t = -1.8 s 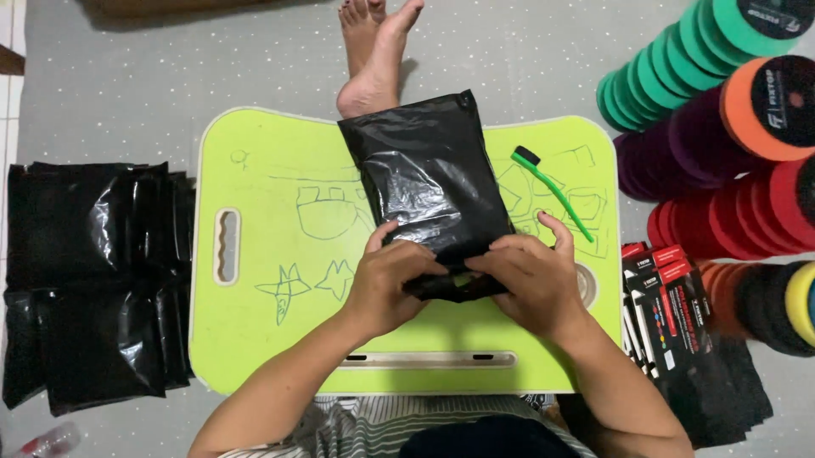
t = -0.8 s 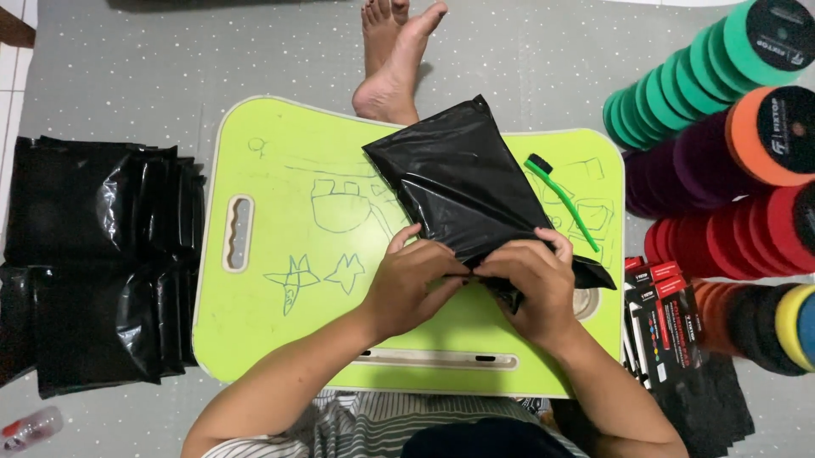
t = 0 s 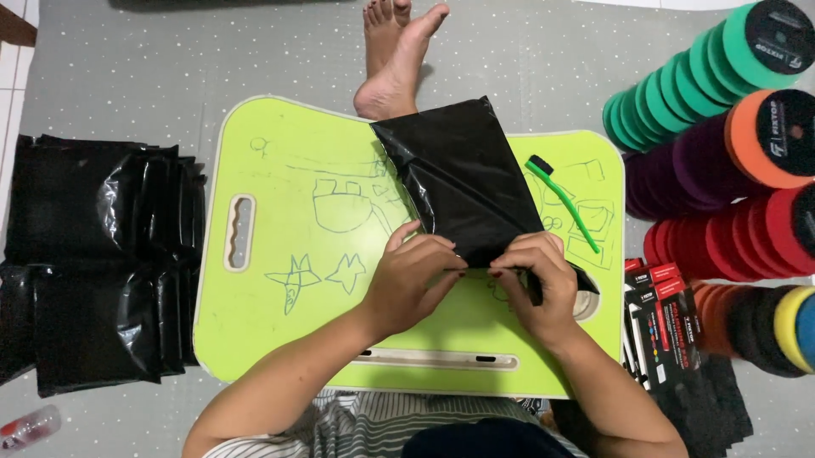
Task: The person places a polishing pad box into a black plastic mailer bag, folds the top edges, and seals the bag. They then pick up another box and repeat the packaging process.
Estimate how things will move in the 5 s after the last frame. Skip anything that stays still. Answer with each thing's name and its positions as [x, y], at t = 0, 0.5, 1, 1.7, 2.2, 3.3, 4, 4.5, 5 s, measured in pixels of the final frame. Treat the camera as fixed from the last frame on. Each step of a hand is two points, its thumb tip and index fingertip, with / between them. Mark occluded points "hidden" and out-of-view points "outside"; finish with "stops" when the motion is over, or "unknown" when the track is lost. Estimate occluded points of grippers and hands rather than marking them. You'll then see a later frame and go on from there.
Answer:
right hand: [492, 265]/[490, 263] [476, 275]/[477, 273] [496, 267]/[496, 269] [490, 270]/[489, 269] [474, 275]/[473, 265] [468, 282]/[469, 273] [471, 278]/[472, 275] [477, 275]/[473, 277] [484, 272]/[476, 274]

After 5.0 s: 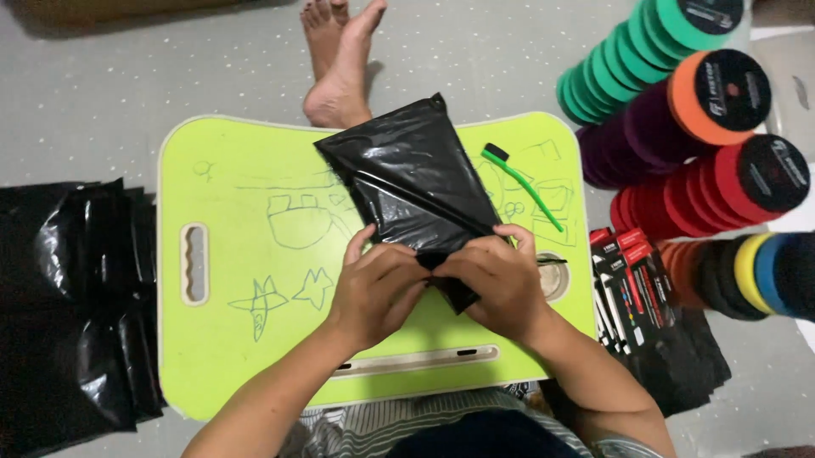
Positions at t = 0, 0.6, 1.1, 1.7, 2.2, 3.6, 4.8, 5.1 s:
black plastic mailer bag: [410, 184] [406, 182] [410, 187] [402, 188] [401, 195] [400, 223] [424, 223] [424, 215]
left hand: [425, 279]/[426, 274] [406, 276]/[409, 276] [399, 271]/[407, 274] [362, 262]/[360, 260] [383, 284]/[372, 264] [385, 307]/[381, 281] [360, 255]/[371, 266] [363, 253]/[367, 237]
right hand: [448, 270]/[439, 273] [452, 270]/[438, 263] [470, 260]/[462, 260] [517, 245]/[519, 245] [519, 238]/[525, 243] [473, 249]/[456, 245] [489, 229]/[480, 234] [505, 230]/[508, 182]

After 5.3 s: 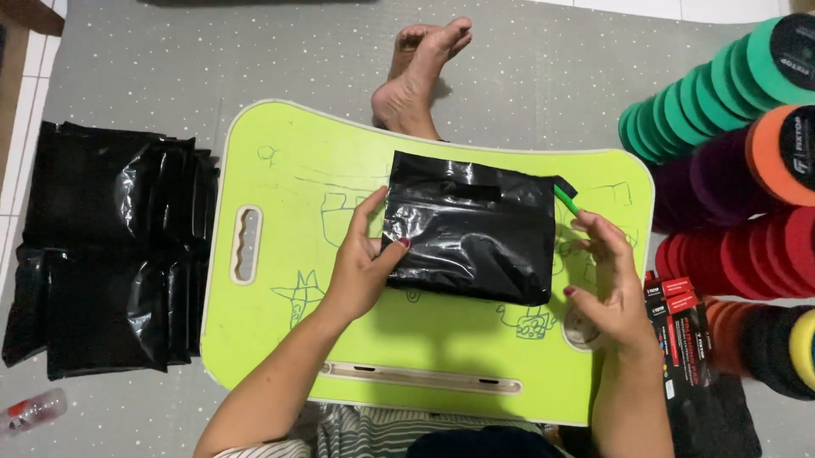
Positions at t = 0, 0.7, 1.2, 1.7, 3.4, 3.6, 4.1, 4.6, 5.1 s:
black plastic mailer bag: [469, 229] [490, 259] [485, 289] [506, 267] [285, 194] [17, 318] [13, 355] [40, 353] [40, 353]
black and red polishing pad box: [684, 346] [684, 346] [684, 346] [684, 346] hidden hidden hidden hidden [705, 384]
left hand: [399, 246]/[386, 199] [386, 268]/[382, 233] [375, 247]/[373, 232] [303, 189]/[295, 172] [64, 340]/[45, 207] outside/[14, 323] [85, 368]/[51, 375] [256, 334]/[236, 305] [673, 421]/[688, 399]
right hand: [564, 286]/[595, 218] [540, 282]/[545, 278] [526, 321]/[525, 294] [577, 245]/[566, 215] [373, 219]/[354, 156] [155, 216]/[112, 168] [102, 285]/[66, 264] [286, 355]/[266, 326] [665, 421]/[668, 407]

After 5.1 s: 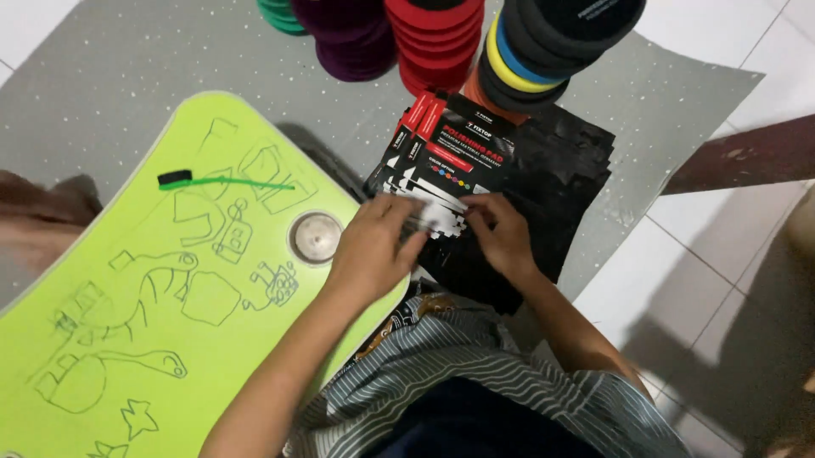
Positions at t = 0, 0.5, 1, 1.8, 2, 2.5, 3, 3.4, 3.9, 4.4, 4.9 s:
black and red polishing pad box: [461, 159] [469, 148] [484, 157] [4, 318] [101, 355] [149, 334] [148, 336] [82, 373] [84, 370] [49, 402] [49, 377]
left hand: [425, 235]/[423, 206] [440, 153]/[419, 129] [445, 160]/[442, 140] [53, 379]/[69, 345] [56, 385]/[89, 355] [85, 383]/[97, 345] [77, 390]/[80, 350] outside/[9, 432] [64, 442]/[24, 429] outside [61, 450]/[19, 439]
right hand: [471, 211]/[464, 199] [496, 183]/[506, 165] [509, 204]/[509, 179] [122, 440]/[51, 409] [124, 304]/[61, 241] [170, 282]/[132, 206] [178, 282]/[145, 210] [173, 311]/[148, 269] [210, 294]/[170, 286] [195, 334]/[182, 311] [197, 303]/[192, 292]

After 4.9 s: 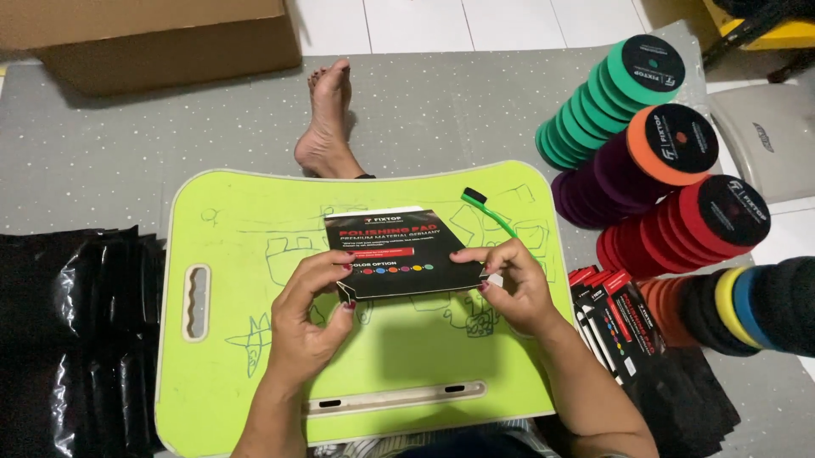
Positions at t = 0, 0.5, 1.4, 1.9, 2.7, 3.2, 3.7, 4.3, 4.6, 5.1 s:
black and red polishing pad box: [401, 252] [408, 238] [413, 236] [410, 238] [410, 232] [407, 230] [406, 222] [404, 227] [411, 231] [409, 233]
left hand: [347, 301]/[347, 272] [362, 293]/[364, 269] [356, 284]/[366, 275] [353, 281]/[363, 270] [364, 299]/[359, 263] [368, 303]/[365, 269] [383, 286]/[366, 279] [395, 279]/[359, 273] [374, 281]/[371, 265] [343, 277]/[368, 263]
right hand: [482, 282]/[493, 273] [477, 261]/[501, 257] [487, 258]/[504, 248] [484, 268]/[495, 259] [483, 256]/[480, 256] [470, 264]/[475, 252] [461, 265]/[475, 253] [454, 263]/[465, 258] [477, 250]/[479, 240] [508, 249]/[484, 236]

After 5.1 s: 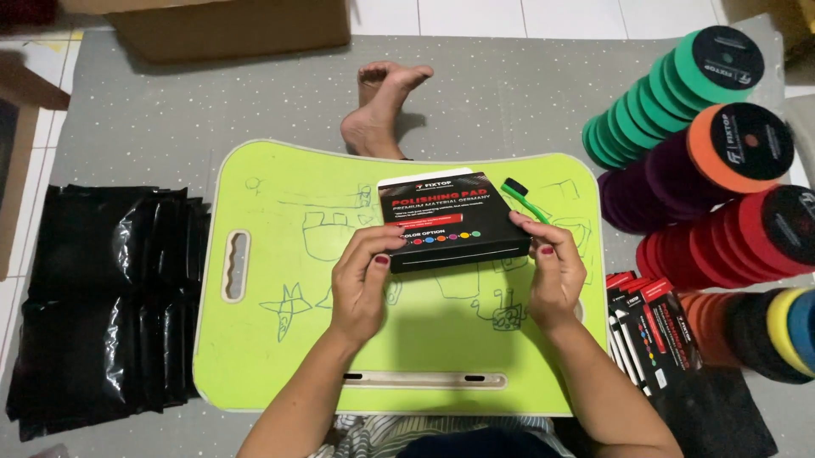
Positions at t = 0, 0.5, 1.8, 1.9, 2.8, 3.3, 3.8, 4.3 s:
black and red polishing pad box: [446, 219] [456, 191] [439, 283] [438, 278] [439, 240] [447, 284] stops
red polishing pad with black backing: [787, 226] [787, 226] [787, 226] [787, 226] [787, 226] [787, 226] [758, 232] [740, 247]
left hand: [379, 255]/[404, 244] [407, 268]/[417, 241] [393, 239]/[390, 219] [396, 238]/[394, 217] [417, 288]/[409, 231] [552, 373]/[552, 323] [746, 244]/[714, 225] [747, 237]/[713, 222]
right hand: [548, 244]/[523, 228] [507, 251]/[546, 214] [478, 238]/[493, 228] [475, 233]/[488, 224] [521, 225]/[532, 210] [668, 296]/[684, 255] [790, 276]/[799, 279] [768, 270]/[796, 284]

